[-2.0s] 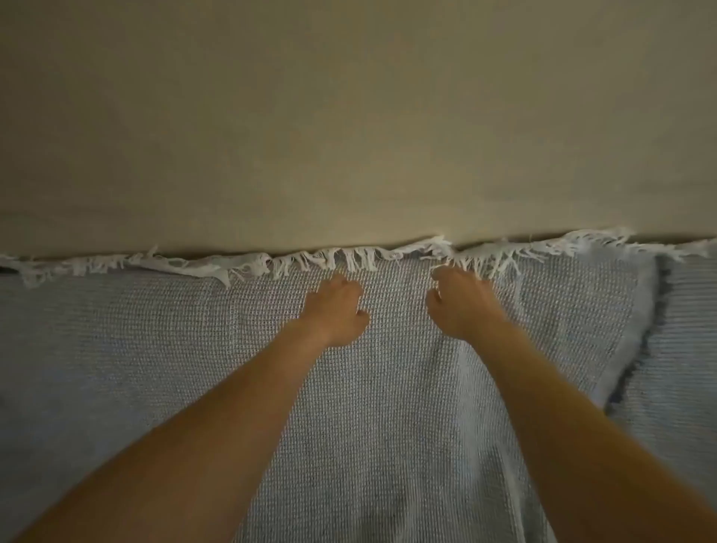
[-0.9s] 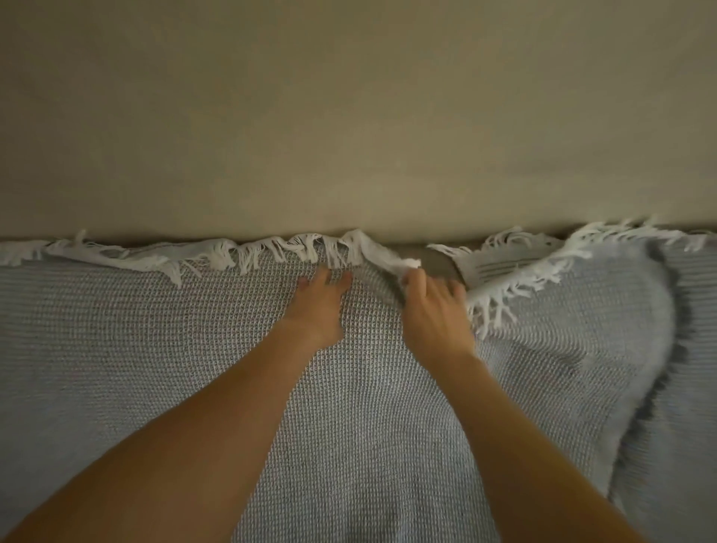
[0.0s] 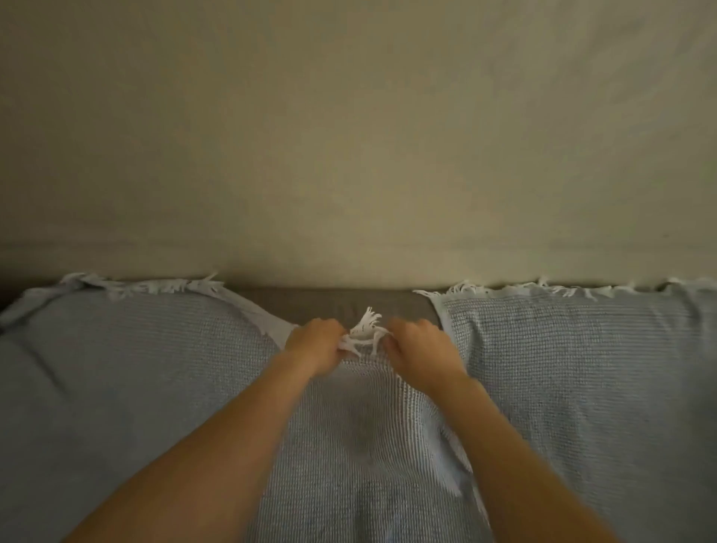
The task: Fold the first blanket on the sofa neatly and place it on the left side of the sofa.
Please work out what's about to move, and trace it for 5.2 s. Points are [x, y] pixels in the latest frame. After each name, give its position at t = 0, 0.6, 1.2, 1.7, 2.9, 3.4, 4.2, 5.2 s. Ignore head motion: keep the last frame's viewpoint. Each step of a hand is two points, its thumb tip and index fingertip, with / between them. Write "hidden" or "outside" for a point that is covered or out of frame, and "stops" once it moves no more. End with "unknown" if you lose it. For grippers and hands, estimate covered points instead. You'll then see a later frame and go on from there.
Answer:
blue-gray fringed blanket: [330, 448] outside outside outside outside outside outside outside
left hand: [350, 348]/[340, 348] [209, 365]/[208, 383] [117, 371]/[118, 389] [174, 457]/[179, 489] [207, 399]/[200, 418] [168, 430]/[138, 461] [197, 425]/[185, 447] [125, 426]/[128, 436]
right hand: [383, 337]/[389, 337] [373, 401]/[380, 420] [317, 456]/[326, 471] [140, 522]/[184, 403] [162, 446]/[183, 387] [263, 360]/[251, 376] [207, 469]/[203, 378] [315, 372]/[309, 340]

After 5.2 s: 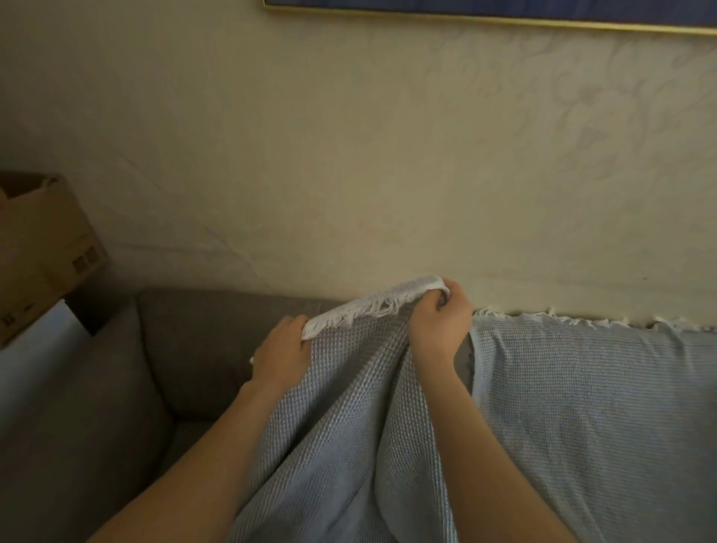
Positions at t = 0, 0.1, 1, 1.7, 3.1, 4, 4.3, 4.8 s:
blue-gray fringed blanket: [342, 437] [347, 429] [342, 432] [339, 428] [342, 418] [342, 417] [357, 418] [355, 415]
left hand: [308, 334]/[308, 341] [312, 319]/[314, 327] [325, 338]/[308, 349] [351, 319]/[331, 319] [328, 316]/[316, 334] [320, 282]/[324, 287] [359, 316]/[369, 300] [343, 301]/[344, 307]
right hand: [441, 292]/[434, 279] [428, 305]/[426, 286] [409, 320]/[404, 301] [360, 326]/[361, 322] [385, 310]/[387, 322] [390, 316]/[388, 310] [377, 325]/[370, 286] [379, 330]/[370, 315]

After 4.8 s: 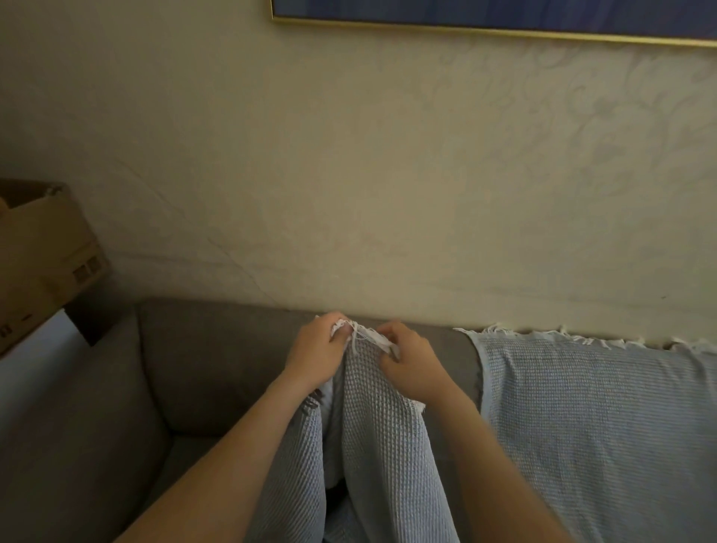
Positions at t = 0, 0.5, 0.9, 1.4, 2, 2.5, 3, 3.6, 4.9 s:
blue-gray fringed blanket: [358, 448] [345, 424] [328, 395] [330, 402] [325, 420] [334, 434] [337, 430] [342, 445] [333, 451]
left hand: [347, 323]/[348, 329] [297, 290]/[300, 294] [270, 233]/[280, 235] [319, 249]/[333, 243] [357, 305]/[346, 305] [357, 334]/[341, 336] [354, 315]/[342, 329] [339, 328]/[350, 326] [354, 316]/[351, 323]
right hand: [385, 355]/[375, 338] [385, 359]/[395, 364] [360, 316]/[373, 288] [365, 298]/[353, 309] [379, 323]/[370, 290] [357, 337]/[374, 353] [370, 333]/[364, 341] [388, 328]/[387, 315] [346, 336]/[374, 359]

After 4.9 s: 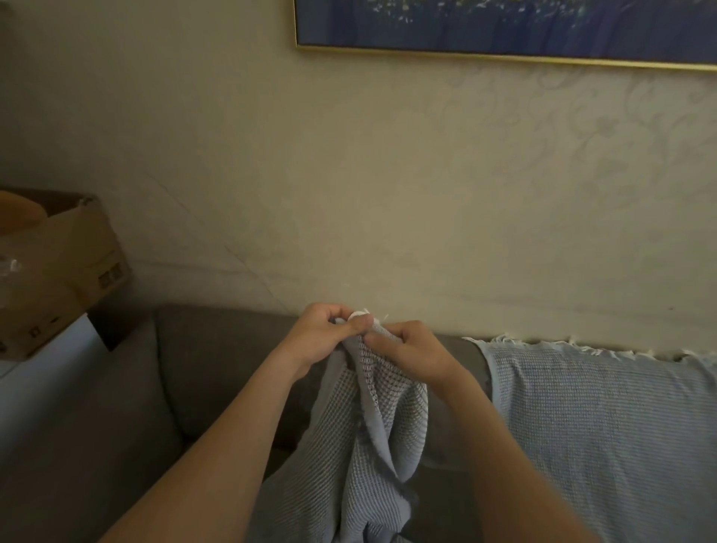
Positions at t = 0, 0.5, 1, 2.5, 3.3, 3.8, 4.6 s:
blue-gray fringed blanket: [353, 442] [353, 431] [360, 440] [361, 452] [355, 426] [354, 442] [349, 435]
left hand: [371, 316]/[368, 323] [346, 322]/[353, 307] [360, 328]/[369, 323] [370, 345]/[375, 332] [354, 282]/[364, 255] [374, 283]/[377, 254] [351, 276]/[354, 251]
right hand: [365, 334]/[390, 357] [375, 321]/[366, 320] [367, 333]/[371, 334] [387, 316]/[399, 342] [385, 347]/[389, 344] [366, 328]/[391, 324] [353, 363]/[364, 372]

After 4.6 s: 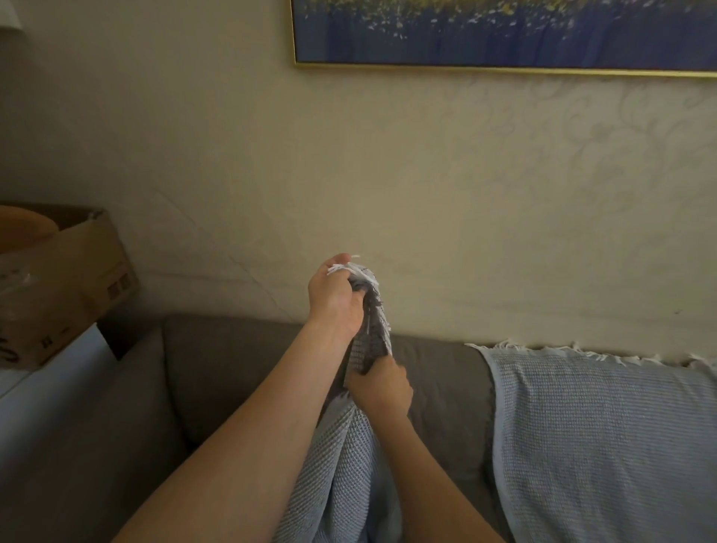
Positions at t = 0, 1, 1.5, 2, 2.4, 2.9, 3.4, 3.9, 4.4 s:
blue-gray fringed blanket: [347, 442] [396, 391] [376, 401] [374, 416] [374, 435] [367, 454] [364, 452] [352, 418] [341, 395]
left hand: [348, 286]/[351, 261] [312, 267]/[324, 245] [300, 292]/[320, 269] [354, 336]/[351, 317] [348, 361]/[342, 354] [375, 369]/[371, 376] [377, 365]/[369, 372] [356, 288]/[345, 307] [349, 247]/[338, 263]
right hand: [351, 371]/[363, 380] [428, 319]/[428, 321] [417, 346]/[409, 323] [439, 342]/[429, 331] [412, 348]/[400, 340] [389, 354]/[382, 360] [378, 349]/[379, 363] [379, 365]/[380, 356] [372, 325]/[369, 316]

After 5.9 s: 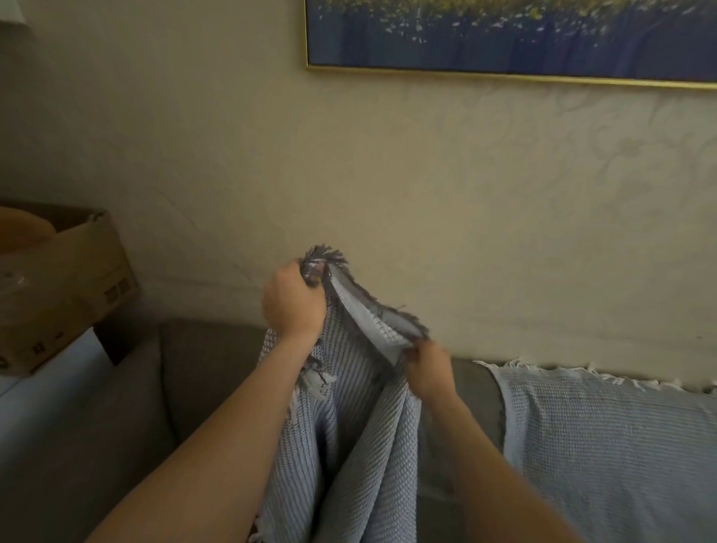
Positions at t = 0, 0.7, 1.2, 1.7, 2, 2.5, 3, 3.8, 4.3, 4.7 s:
blue-gray fringed blanket: [347, 414] [361, 422] [346, 438] [337, 453] [337, 468] [334, 473] [336, 471] [353, 451] [352, 449] [358, 437]
left hand: [317, 262]/[314, 281] [305, 257]/[304, 266] [311, 287]/[316, 293] [328, 283]/[323, 292] [369, 300]/[344, 303] [375, 329]/[343, 320] [359, 308]/[333, 317] [314, 287]/[300, 306] [316, 290]/[305, 308] [291, 287]/[287, 294]
right hand: [411, 353]/[407, 354] [408, 349]/[406, 362] [421, 372]/[412, 362] [366, 410]/[352, 392] [354, 401]/[352, 378] [353, 361]/[360, 377] [370, 425]/[381, 420] [445, 409]/[432, 397] [443, 400]/[432, 394] [442, 367]/[434, 348]

